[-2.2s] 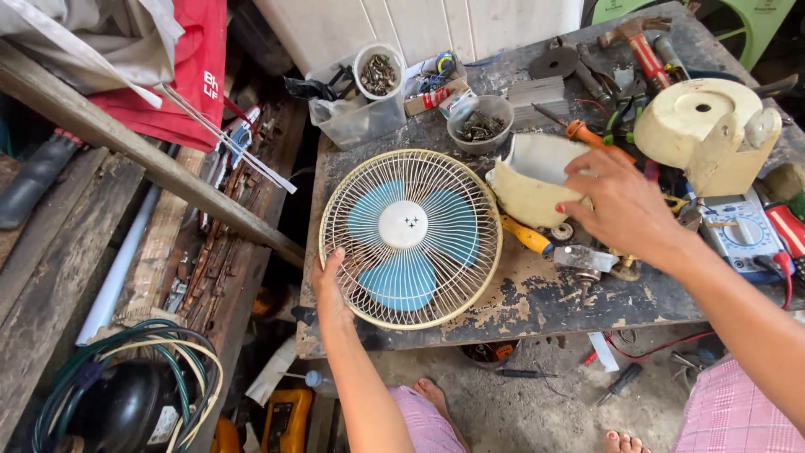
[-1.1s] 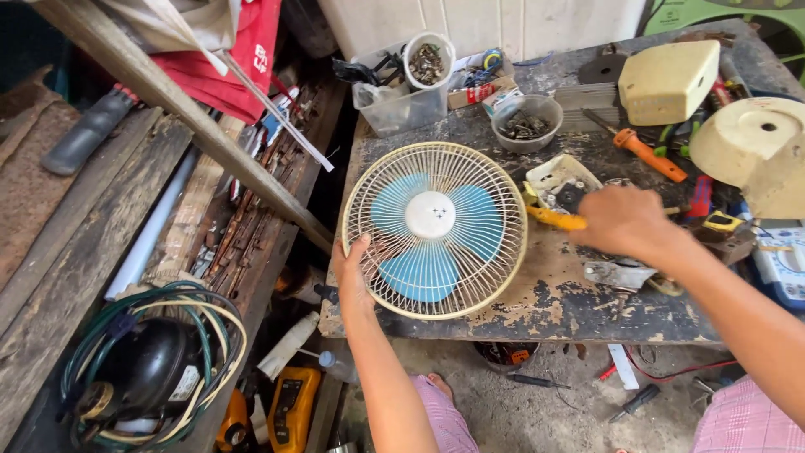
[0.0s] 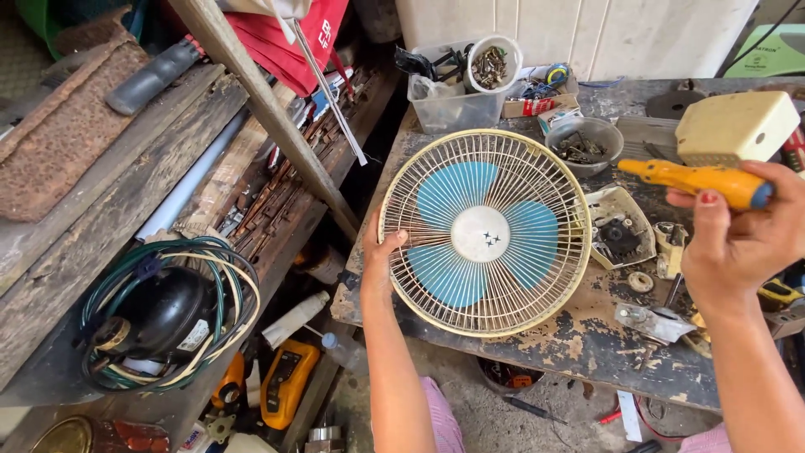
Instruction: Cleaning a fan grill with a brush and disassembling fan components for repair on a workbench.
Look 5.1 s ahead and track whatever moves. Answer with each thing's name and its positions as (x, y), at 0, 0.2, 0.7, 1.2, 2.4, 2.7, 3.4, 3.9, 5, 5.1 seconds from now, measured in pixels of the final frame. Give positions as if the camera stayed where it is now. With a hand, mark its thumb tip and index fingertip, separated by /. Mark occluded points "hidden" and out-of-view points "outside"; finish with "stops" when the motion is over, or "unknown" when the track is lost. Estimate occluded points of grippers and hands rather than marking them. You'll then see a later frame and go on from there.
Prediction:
round wire fan grill with blue blades: (484, 233) (485, 233) (487, 232) (481, 222) (490, 223) (488, 224) (484, 221) (460, 217) (464, 209) (464, 208)
yellow-handled brush tool: (692, 180) (649, 186) (665, 180) (669, 177) (665, 173) (658, 178) (700, 189) (613, 218) (573, 245) (561, 250)
left hand: (406, 234)/(384, 201) (405, 236)/(392, 200) (408, 234)/(389, 198) (408, 234)/(380, 198) (410, 242)/(386, 192) (410, 242)/(386, 193) (408, 234)/(383, 194) (402, 216)/(365, 231) (409, 213)/(375, 230) (409, 213)/(375, 230)
right hand: (713, 186)/(730, 171) (674, 192)/(691, 176) (707, 172)/(708, 160) (704, 174)/(705, 164) (694, 173)/(718, 179) (672, 189)/(707, 177) (724, 189)/(748, 177) (622, 212)/(640, 195) (582, 239)/(593, 223) (568, 248)/(579, 230)

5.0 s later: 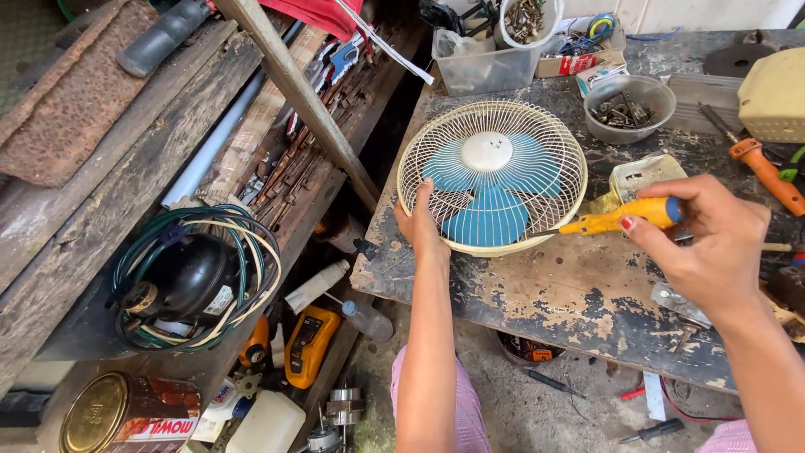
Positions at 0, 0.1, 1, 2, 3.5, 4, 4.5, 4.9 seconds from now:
round wire fan grill with blue blades: (492, 177) (492, 177) (493, 177) (494, 176) (502, 163) (502, 165) (504, 173) (499, 177)
yellow-handled brush tool: (616, 219) (602, 224) (565, 235) (588, 234) (630, 217) (664, 193) (680, 189) (635, 216)
left hand: (433, 181)/(396, 199) (433, 181)/(396, 199) (433, 181)/(396, 200) (435, 181)/(397, 200) (434, 178)/(418, 190) (435, 183)/(419, 189) (444, 183)/(413, 190) (444, 181)/(398, 202)
right hand: (626, 212)/(641, 194) (609, 222)/(623, 203) (574, 236)/(578, 216) (594, 232)/(594, 216) (638, 216)/(652, 197) (666, 191)/(688, 177) (696, 183)/(719, 167) (651, 203)/(665, 192)

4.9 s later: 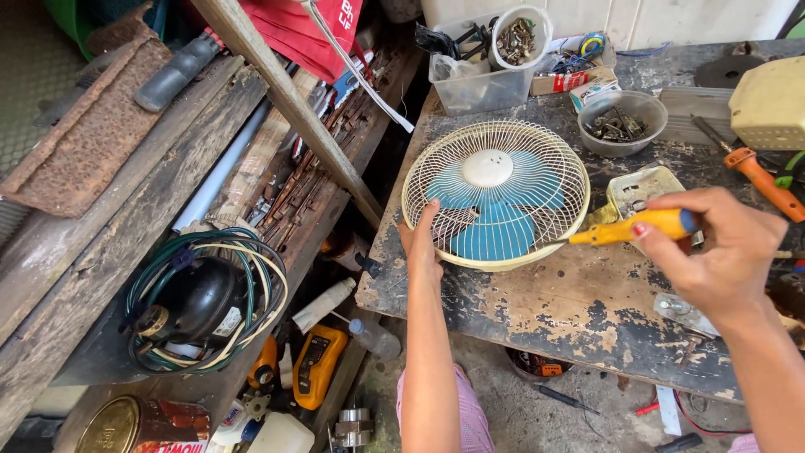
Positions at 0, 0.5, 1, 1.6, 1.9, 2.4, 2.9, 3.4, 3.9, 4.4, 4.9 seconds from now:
round wire fan grill with blue blades: (496, 194) (498, 191) (505, 182) (524, 177) (524, 179) (523, 182) (528, 184) stops
yellow-handled brush tool: (626, 229) (660, 203) (703, 158) (679, 178) (678, 176) (729, 127) (685, 118) (684, 130) (680, 129) (678, 140) (695, 146)
left hand: (441, 200)/(398, 220) (450, 201)/(398, 211) (452, 204)/(417, 186) (460, 219)/(418, 179) (457, 220)/(418, 179) (449, 230)/(416, 174) (453, 234)/(424, 173) (455, 236)/(426, 172) (454, 240)/(430, 181) stops
right hand: (641, 216)/(654, 205) (673, 194)/(687, 180) (745, 180)/(751, 168) (680, 187)/(682, 165) (679, 183)/(683, 161) (726, 138)/(730, 111) (696, 122)/(697, 102) (709, 127)/(695, 120) (692, 133)/(690, 120) (692, 148)/(687, 134) (704, 162)/(707, 141)

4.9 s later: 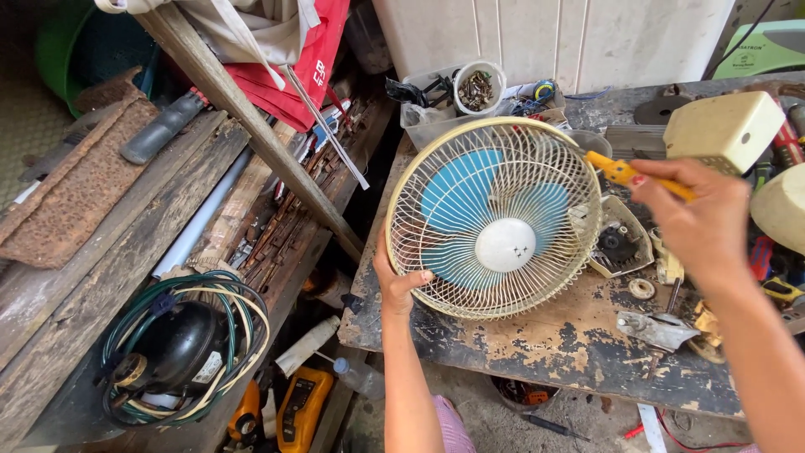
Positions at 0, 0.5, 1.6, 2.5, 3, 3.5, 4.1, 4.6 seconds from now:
round wire fan grill with blue blades: (493, 219) (495, 221) (455, 200) stops
yellow-handled brush tool: (625, 175) (613, 179) (660, 227) (688, 236) (705, 257) (723, 259) stops
white plastic housing holding small parts: (619, 237) (619, 237) (619, 237) (619, 237) (619, 237) (619, 237) (598, 232) (553, 272)
yellow sandpaper scrap: (558, 238) (558, 238) (558, 238) (565, 240) (559, 226) (588, 168) (591, 159) (591, 159)
left hand: (429, 270)/(402, 213) (428, 272)/(401, 214) (410, 211)/(392, 224) (548, 258)/(554, 240) (563, 214)/(559, 209) (591, 155)/(569, 146) (555, 231)/(552, 223) (515, 247)/(522, 235)
right hand: (634, 188)/(634, 171) (621, 184)/(622, 170) (668, 234)/(667, 225) (699, 244)/(701, 231) (720, 264)/(723, 248) (738, 267)/(740, 250) (733, 268)/(738, 252) (731, 268)/(733, 252)

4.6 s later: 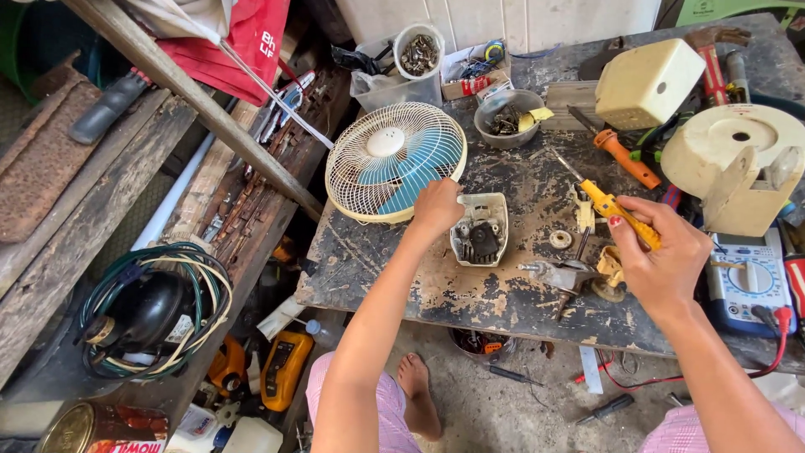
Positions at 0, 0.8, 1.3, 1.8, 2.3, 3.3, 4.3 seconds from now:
round wire fan grill with blue blades: (395, 162) (396, 164) (398, 169) (396, 161) (389, 158) (385, 172) (374, 168)
yellow-handled brush tool: (609, 209) (598, 203) (596, 203) (596, 202) (597, 204) (534, 213) hidden
left hand: (453, 208)/(460, 196) (408, 137)/(371, 123) (395, 126)/(375, 120) (433, 211)/(429, 146) (412, 197)/(416, 133) (340, 224)/(343, 218) (364, 222)/(350, 215)
right hand: (620, 215)/(623, 200) (617, 214)/(620, 199) (614, 211)/(619, 198) (614, 210)/(620, 197) (613, 211)/(617, 198) (551, 231)/(542, 211) (399, 220)/(365, 182)

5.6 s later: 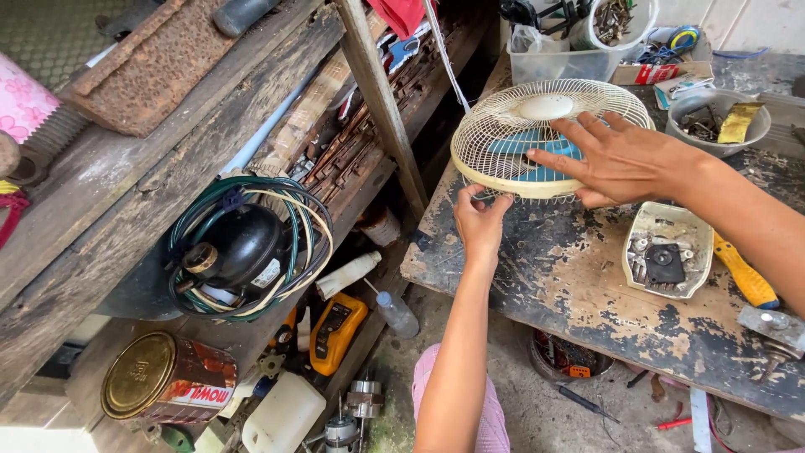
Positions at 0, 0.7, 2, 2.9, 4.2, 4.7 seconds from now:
round wire fan grill with blue blades: (551, 141) (553, 157) (556, 165) (603, 142) (495, 191) (492, 191)
left hand: (509, 197)/(486, 189) (458, 194)/(448, 189) (469, 194)/(464, 181) (560, 179)/(537, 137) (464, 243)/(397, 188) (456, 238)/(392, 191)
right hand: (575, 197)/(530, 152) (592, 111)/(637, 128) (624, 232)/(650, 119) (658, 187)/(678, 159) (570, 273)/(560, 216) (634, 314)/(619, 273)

